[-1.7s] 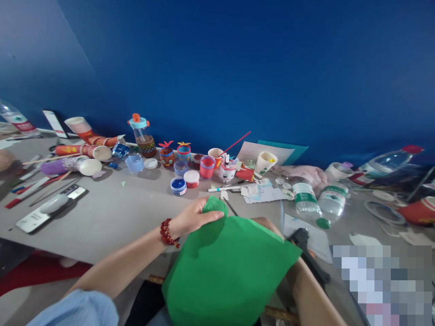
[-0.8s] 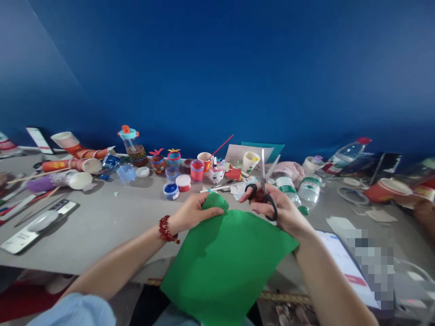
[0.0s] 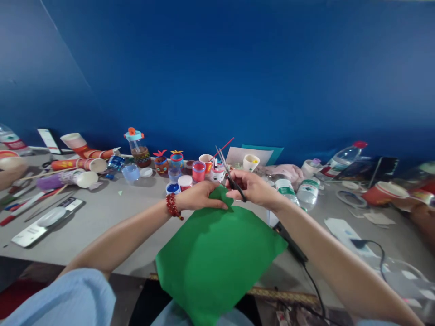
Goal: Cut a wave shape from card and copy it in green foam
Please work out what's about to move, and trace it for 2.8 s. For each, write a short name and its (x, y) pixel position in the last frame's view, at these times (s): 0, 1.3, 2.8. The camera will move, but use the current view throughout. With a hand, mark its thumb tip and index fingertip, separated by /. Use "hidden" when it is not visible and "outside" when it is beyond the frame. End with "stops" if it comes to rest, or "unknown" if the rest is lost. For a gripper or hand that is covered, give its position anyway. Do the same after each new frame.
large green sheet: (214, 256) (191, 241) (195, 244)
black-handled scissors: (229, 176) (260, 213) (252, 221)
wavy green cutout: (221, 196) (206, 192) (215, 198)
left hand: (228, 208)/(226, 201) (206, 203)/(209, 199) (213, 210)/(213, 205)
right hand: (228, 196)/(230, 187) (263, 230)/(264, 217) (259, 232)/(272, 222)

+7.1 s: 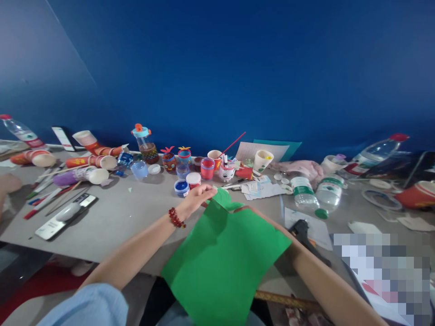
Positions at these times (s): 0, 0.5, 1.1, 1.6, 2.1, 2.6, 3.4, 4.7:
large green sheet: (223, 261) (217, 258) (188, 258) (133, 226) (145, 216) stops
black-handled scissors: hidden (237, 209) (251, 200) (249, 201) (251, 205) (240, 203) (238, 201) (238, 205)
wavy green cutout: (225, 200) (223, 198) (194, 222) (133, 197) (143, 191) (221, 210) stops
left hand: (217, 193)/(216, 195) (214, 191)/(214, 191) (181, 215)/(180, 216) (125, 196)/(120, 199) (135, 189)/(132, 191) (213, 202)/(211, 204) (212, 200)/(209, 204) (216, 205)/(212, 207)
right hand: (235, 219)/(231, 218) (241, 218)/(240, 220) (249, 204)/(248, 216) (248, 205)/(247, 217) (248, 210)/(250, 222) (230, 210)/(231, 205) (225, 205)/(231, 204) (226, 210)/(231, 208)

